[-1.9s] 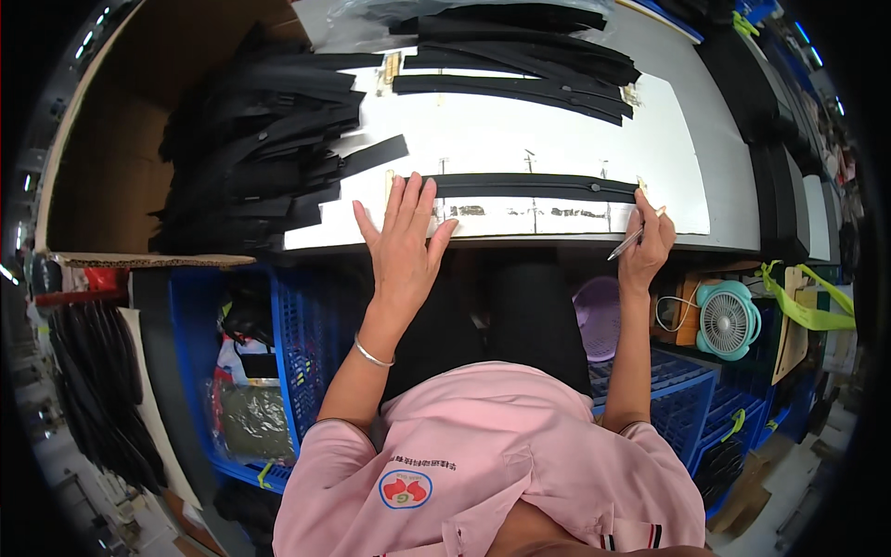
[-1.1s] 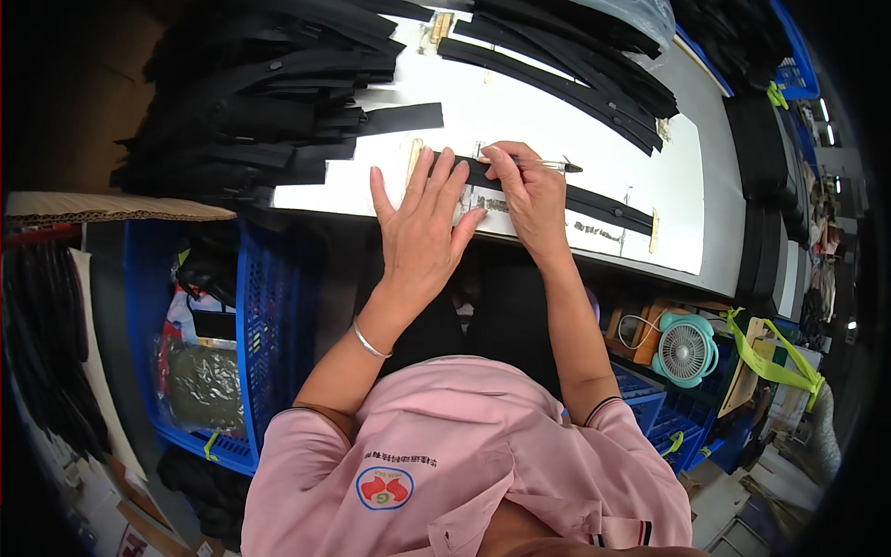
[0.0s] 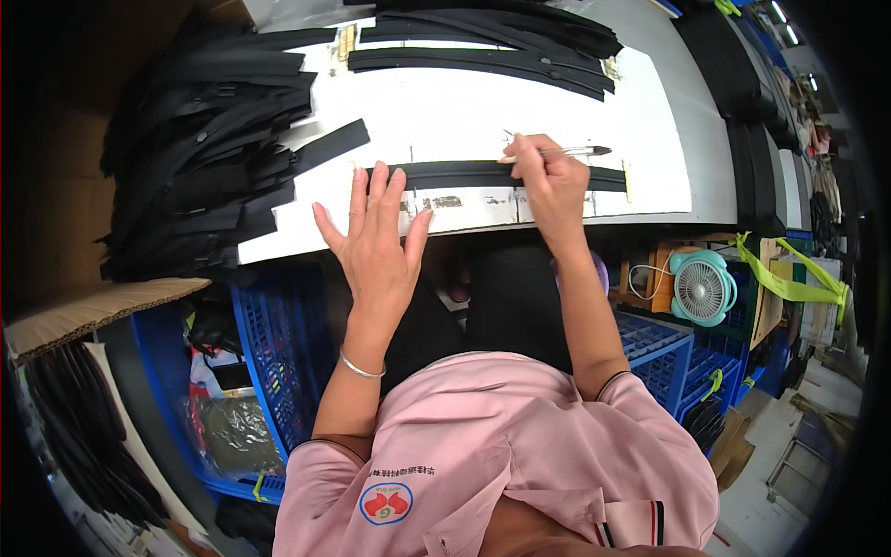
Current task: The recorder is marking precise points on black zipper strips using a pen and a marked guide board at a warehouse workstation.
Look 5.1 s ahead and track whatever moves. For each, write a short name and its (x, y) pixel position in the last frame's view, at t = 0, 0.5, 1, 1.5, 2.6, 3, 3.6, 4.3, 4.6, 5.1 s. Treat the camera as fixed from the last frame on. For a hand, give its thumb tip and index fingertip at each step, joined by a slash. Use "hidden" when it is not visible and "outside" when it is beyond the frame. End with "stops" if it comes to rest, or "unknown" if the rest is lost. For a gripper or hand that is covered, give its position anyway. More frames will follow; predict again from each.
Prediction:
clear ballpoint pen: (560, 153) (555, 148) (553, 153) hidden hidden hidden (596, 236) (623, 238) (625, 170) (614, 171)
black zipper strip: (501, 173) (499, 174) (499, 176) (479, 159) (503, 109) (502, 117) (479, 173) stops
left hand: (424, 215)/(398, 177) (423, 213)/(398, 176) (493, 182)/(493, 173) (471, 173)/(470, 162) (516, 121)/(495, 108) (528, 126)/(515, 111) (558, 180)/(565, 163) (568, 188)/(571, 174) stops
right hand: (510, 142)/(500, 155) (524, 138)/(517, 154) (521, 143)/(517, 160) (477, 157)/(490, 167) (568, 152)/(570, 150) (576, 159)/(574, 161) (586, 194)/(602, 175) (601, 193)/(613, 172) (595, 160)/(587, 161) (591, 158)/(585, 164)

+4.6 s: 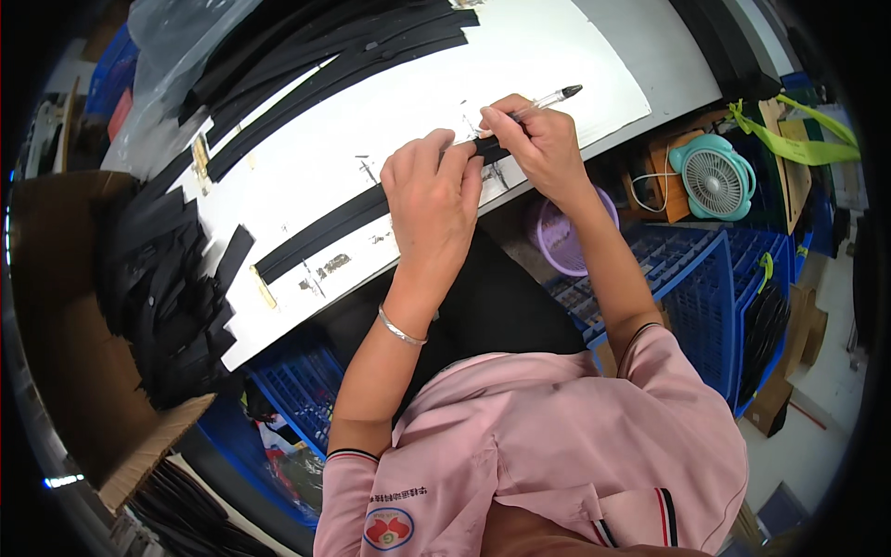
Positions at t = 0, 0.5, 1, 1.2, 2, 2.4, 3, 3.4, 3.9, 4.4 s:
clear ballpoint pen: (533, 107) (517, 117) (518, 117) (514, 107) (573, 104) (557, 106) (515, 224) (474, 213) (445, 202) (449, 208)
black zipper strip: (379, 202) (378, 197) (379, 193) (378, 191) (356, 110) stops
black zipper strip: (226, 274) (226, 274) (226, 274) (226, 274) (226, 274) (210, 266) (346, 225) (365, 240) hidden hidden
left hand: (472, 163)/(467, 150) (475, 161)/(468, 149) (473, 161)/(466, 150) (470, 160)/(461, 142) (309, 206)/(286, 181) (239, 240)/(229, 237) (442, 150)/(439, 143) (412, 150)/(402, 136) (434, 155)/(420, 142) (429, 154)/(415, 139)
right hand: (487, 117)/(483, 121) (478, 119)/(480, 126) (480, 129)/(489, 142) (480, 126)/(487, 138) (527, 99)/(513, 111) (509, 103)/(500, 115) (476, 170)/(471, 149) (439, 192)/(455, 162) (425, 177)/(433, 157) (432, 175)/(441, 164)

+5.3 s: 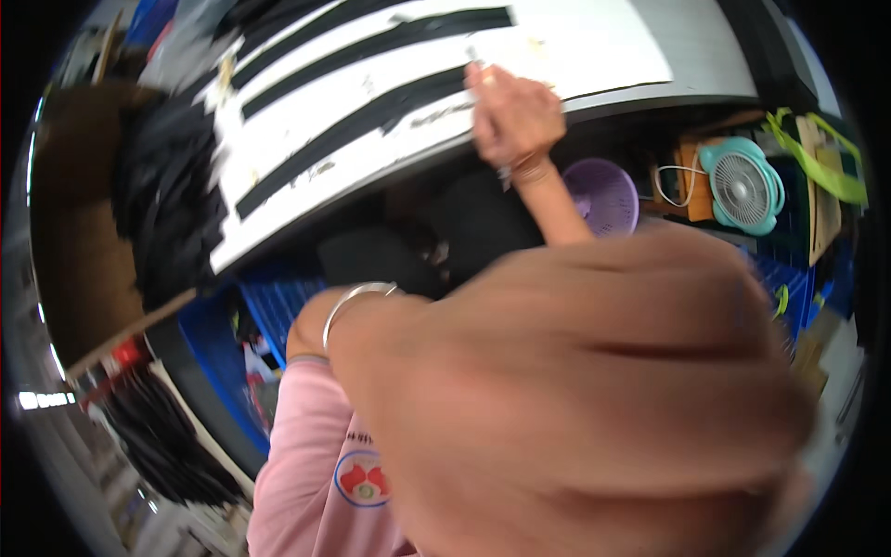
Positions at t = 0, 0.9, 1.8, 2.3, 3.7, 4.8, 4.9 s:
clear ballpoint pen: (498, 156) (500, 124) (576, 128) (372, 104) (339, 123) (426, 80) (429, 79)
black zipper strip: (355, 125) (334, 142) (378, 121) (354, 133) (362, 131) (379, 124) (380, 124)
left hand: (486, 231)/(520, 205) (465, 299)/(483, 250) (327, 200)/(292, 168) (333, 195)/(292, 169) (337, 196)/(295, 168) (411, 170)/(373, 129) unknown
right hand: (481, 96)/(472, 78) (489, 103)/(478, 85) (552, 91)/(540, 68) (325, 117)/(323, 119) (310, 148)/(319, 159) (383, 90)/(392, 99) (385, 92)/(395, 103)

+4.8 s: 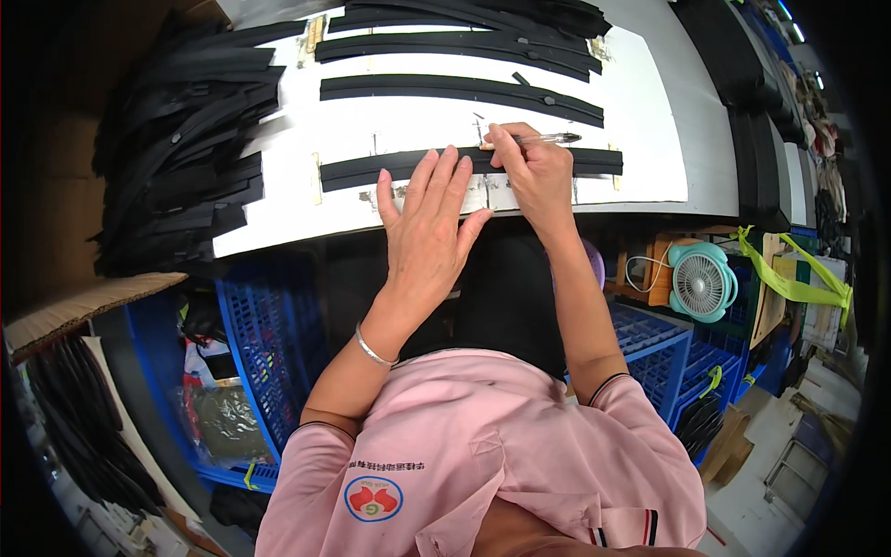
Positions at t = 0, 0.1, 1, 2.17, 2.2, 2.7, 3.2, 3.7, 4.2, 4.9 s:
clear ballpoint pen: (533, 141) (536, 141) (633, 146) (602, 150) (602, 150) (638, 163) (635, 159) (629, 153) (628, 152) (544, 220)
black zipper strip: (468, 88) (468, 88) (468, 88) (468, 88) (468, 88) (469, 91) (467, 56) (460, 51) stops
black zipper strip: (476, 162) (476, 161) (472, 160) (463, 158) (463, 158) (461, 143) (467, 72) (459, 67) stops
black zipper strip: hidden hidden hidden hidden hidden hidden hidden (191, 174) (238, 162) (410, 169)
right hand: (493, 131)/(489, 142) (494, 134)/(491, 147) (601, 131)/(585, 141) (575, 142)/(568, 157) (574, 143)/(567, 157) (603, 146)/(588, 157) (604, 142)/(588, 153) (601, 137)/(585, 145) (600, 135)/(585, 144) (537, 178)/(551, 147)

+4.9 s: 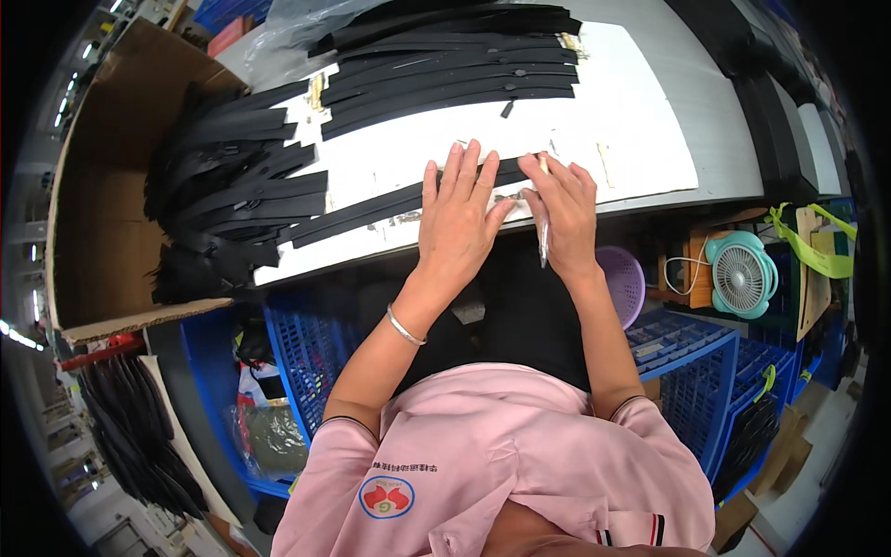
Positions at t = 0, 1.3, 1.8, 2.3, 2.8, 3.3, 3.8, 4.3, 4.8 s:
clear ballpoint pen: (543, 230) (437, 160) (428, 171) (423, 178) (526, 152) (516, 156) (510, 163) (616, 131) (598, 140)
black zipper strip: (412, 199) (455, 188) (450, 187) (456, 187) (464, 184) (463, 185) (464, 185) (468, 183) (453, 187)
left hand: (508, 204)/(489, 158) (416, 233)/(375, 198) (416, 232)/(375, 199) (414, 231)/(377, 199) (409, 232)/(374, 199) (480, 233)/(452, 188) (477, 233)/(451, 188) (472, 235)/(448, 190) (540, 188)/(537, 163)
right hand: (533, 190)/(536, 158) (392, 176)/(398, 180) (389, 181)/(398, 179) (388, 195)/(397, 201) (487, 150)/(486, 159) (479, 153)/(483, 162) (479, 163)/(485, 178) (573, 125)/(565, 142) (565, 133)/(558, 145)

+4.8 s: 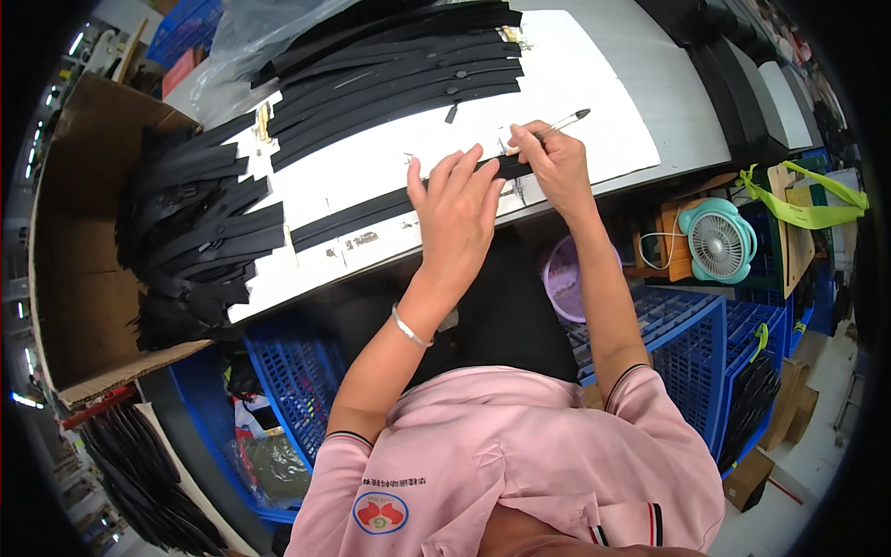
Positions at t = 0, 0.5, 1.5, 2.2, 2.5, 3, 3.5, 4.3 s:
clear ballpoint pen: (550, 131) (547, 136) (573, 133) (554, 128) (477, 225) (561, 193) (570, 191) (446, 227)
black zipper strip: (406, 201) (409, 193) (399, 128) (391, 129) stops
black zipper strip: hidden hidden hidden (257, 224) (336, 199) (414, 165) (416, 180) (411, 198)
left hand: (495, 189)/(489, 164) (499, 180)/(497, 166) (389, 167)/(384, 129) (350, 185)/(342, 173) (449, 187)/(428, 153) (394, 204)/(362, 175) (361, 229)/(326, 209) (370, 252)/(330, 228)
right hand: (514, 129)/(510, 142) (512, 136)/(514, 147) (534, 130)/(526, 145) (518, 114)/(511, 115) (465, 192)/(463, 171) (544, 161)/(547, 142) (552, 165)/(552, 144) (422, 197)/(404, 177)

